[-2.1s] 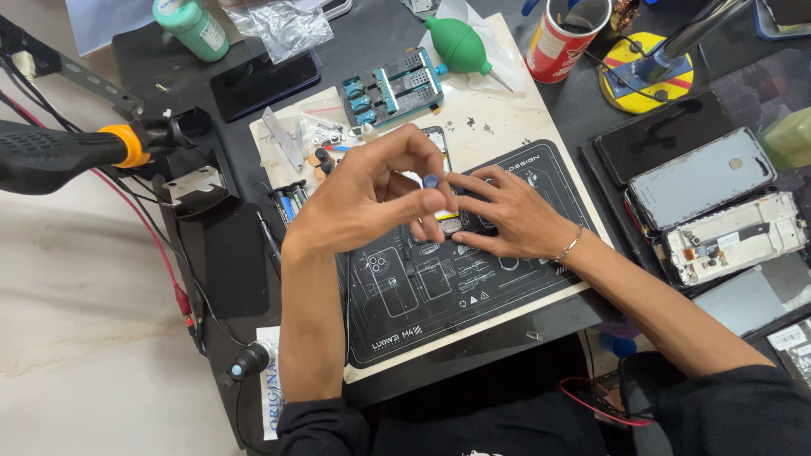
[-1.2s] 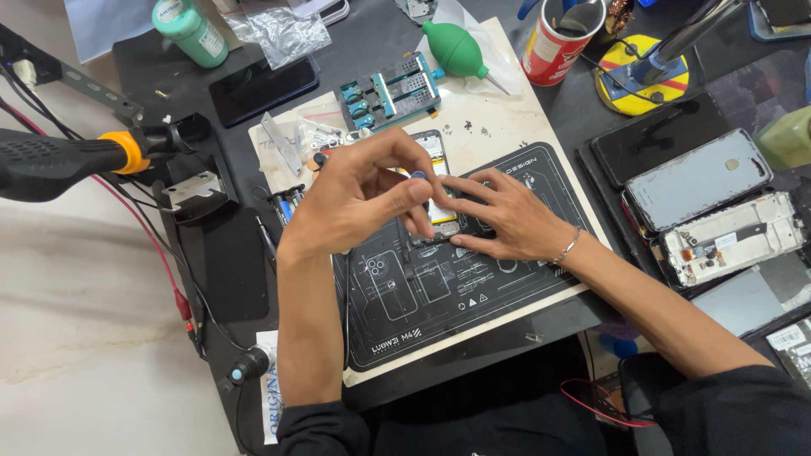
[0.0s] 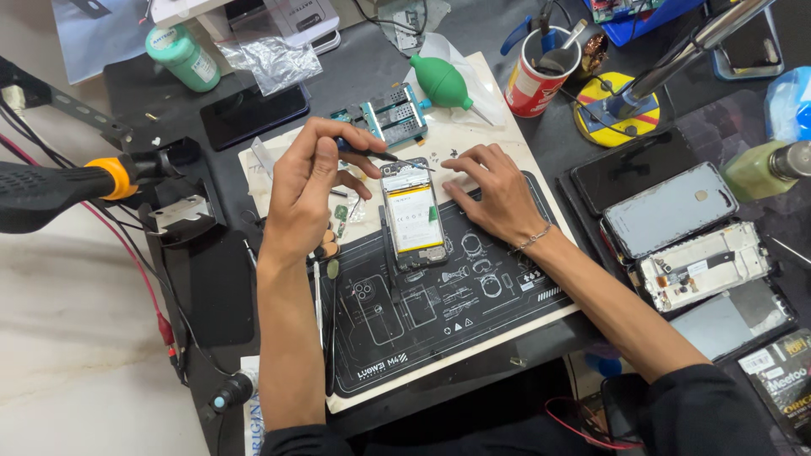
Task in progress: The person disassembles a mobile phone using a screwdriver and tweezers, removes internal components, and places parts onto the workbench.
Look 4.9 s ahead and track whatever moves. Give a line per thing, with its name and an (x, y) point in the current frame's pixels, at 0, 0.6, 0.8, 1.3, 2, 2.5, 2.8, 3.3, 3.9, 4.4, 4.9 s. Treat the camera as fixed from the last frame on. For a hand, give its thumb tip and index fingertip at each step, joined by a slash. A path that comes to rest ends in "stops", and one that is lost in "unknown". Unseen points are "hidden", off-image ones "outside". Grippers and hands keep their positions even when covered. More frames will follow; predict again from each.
dark blue precision screwdriver: (378, 155) (380, 154) (383, 153) (383, 154) (371, 153) (367, 191) (393, 216) (404, 225) (404, 227) (420, 233) (419, 235)
left hand: (328, 138)/(360, 146) (332, 138)/(360, 147) (334, 138)/(362, 147) (332, 138)/(360, 147) (320, 138)/(347, 149) (333, 152)/(361, 166) (375, 175)/(394, 197) (395, 186)/(411, 206) (395, 187)/(411, 209) (425, 211)/(438, 225) (423, 216)/(435, 223)
right hand: (447, 186)/(446, 166) (445, 177)/(446, 169) (442, 178)/(442, 163) (444, 173)/(446, 167) (443, 169)/(434, 160) (446, 223)/(433, 196) (447, 260)/(436, 232) (450, 263)/(444, 240) stops

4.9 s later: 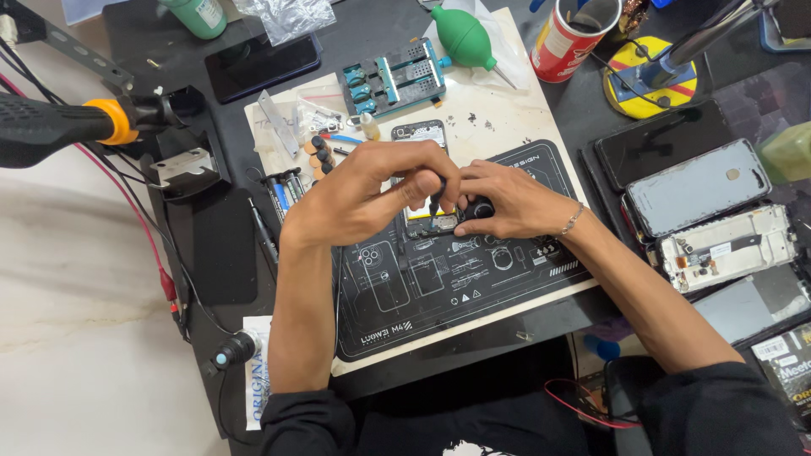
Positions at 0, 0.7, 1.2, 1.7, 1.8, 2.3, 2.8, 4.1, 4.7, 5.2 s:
left hand: (441, 182)/(452, 191) (442, 170)/(457, 183) (439, 178)/(454, 196) (439, 170)/(452, 192) (439, 173)/(450, 193) (433, 187)/(444, 188) (445, 189)/(457, 196) (430, 175)/(451, 192) (440, 208)/(444, 191) (431, 174)/(450, 186)

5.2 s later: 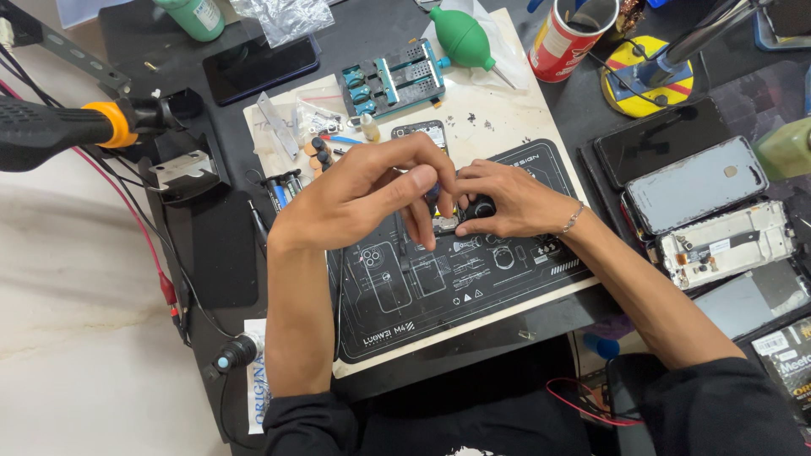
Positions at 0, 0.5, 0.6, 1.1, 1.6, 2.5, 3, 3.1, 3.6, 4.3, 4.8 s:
left hand: (429, 176)/(448, 188) (430, 178)/(451, 183) (433, 183)/(454, 187) (432, 181)/(453, 195) (430, 188)/(452, 199) (444, 213)/(446, 193) (442, 221)/(446, 204) (444, 225)/(443, 202) (442, 222)/(443, 205) (442, 222)/(437, 198) (430, 211)/(428, 191)

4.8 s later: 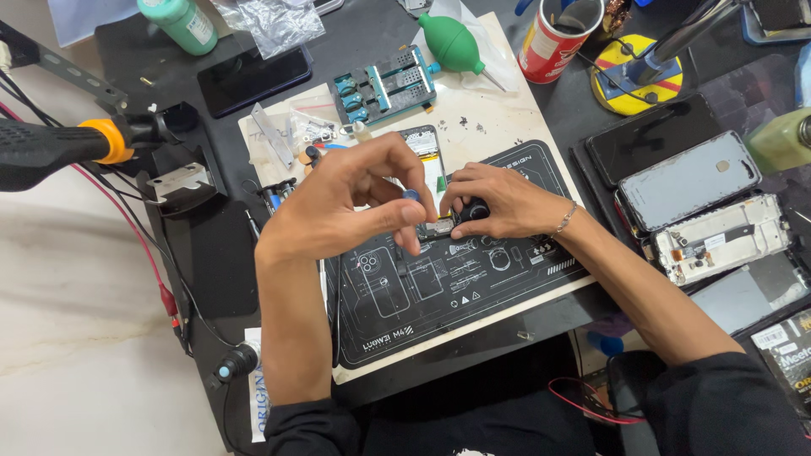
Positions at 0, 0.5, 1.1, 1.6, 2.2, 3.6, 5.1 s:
dark blue precision screwdriver: (412, 200) (387, 167) (405, 127) (401, 128) (386, 122) (406, 182) (437, 208)
left hand: (421, 212)/(418, 192) (359, 141)/(366, 133) (361, 109)/(379, 107) (357, 108)/(378, 109) (342, 108)/(361, 106) (391, 137)/(407, 142) (438, 198)/(452, 203)
right hand: (455, 242)/(450, 215) (456, 214)/(456, 196) (458, 164)/(455, 144) (448, 156)/(447, 144) (450, 150)/(448, 144) (453, 238)/(448, 213) (455, 237)/(460, 216)

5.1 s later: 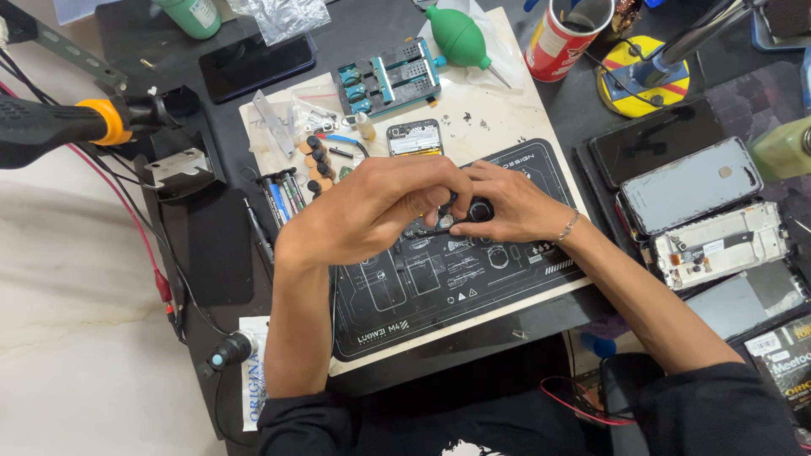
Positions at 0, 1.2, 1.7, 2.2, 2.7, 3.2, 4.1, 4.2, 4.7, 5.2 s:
left hand: (447, 196)/(461, 202) (448, 198)/(454, 186) (447, 207)/(476, 197) (466, 215)/(461, 207) (461, 213)/(466, 205) (441, 189)/(458, 197) (446, 205)/(459, 213) (455, 210)/(458, 215) (455, 227)/(447, 216) (455, 222)/(448, 217)
right hand: (458, 236)/(465, 215) (449, 228)/(449, 200) (457, 228)/(469, 205) (459, 235)/(459, 203) (458, 232)/(450, 192) (452, 229)/(456, 203) (456, 225)/(459, 208) (454, 229)/(453, 206) (456, 231)/(444, 200) (450, 232)/(448, 201)

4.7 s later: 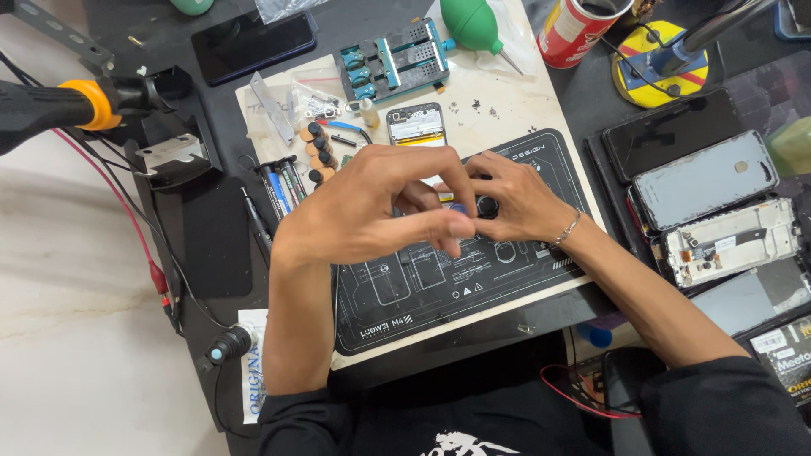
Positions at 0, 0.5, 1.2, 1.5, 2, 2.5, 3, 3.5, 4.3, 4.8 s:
dark blue precision screwdriver: (457, 209) (454, 206) (452, 205) (450, 198) (459, 200) (445, 191) (448, 198) hidden hidden hidden
left hand: (468, 223)/(458, 210) (467, 218)/(459, 212) (469, 221)/(455, 204) (468, 204)/(463, 209) (468, 210)/(466, 206) (468, 208)/(461, 202) (463, 210)/(464, 208) (460, 210)/(462, 214) (456, 193)/(458, 199) (452, 192)/(461, 206)

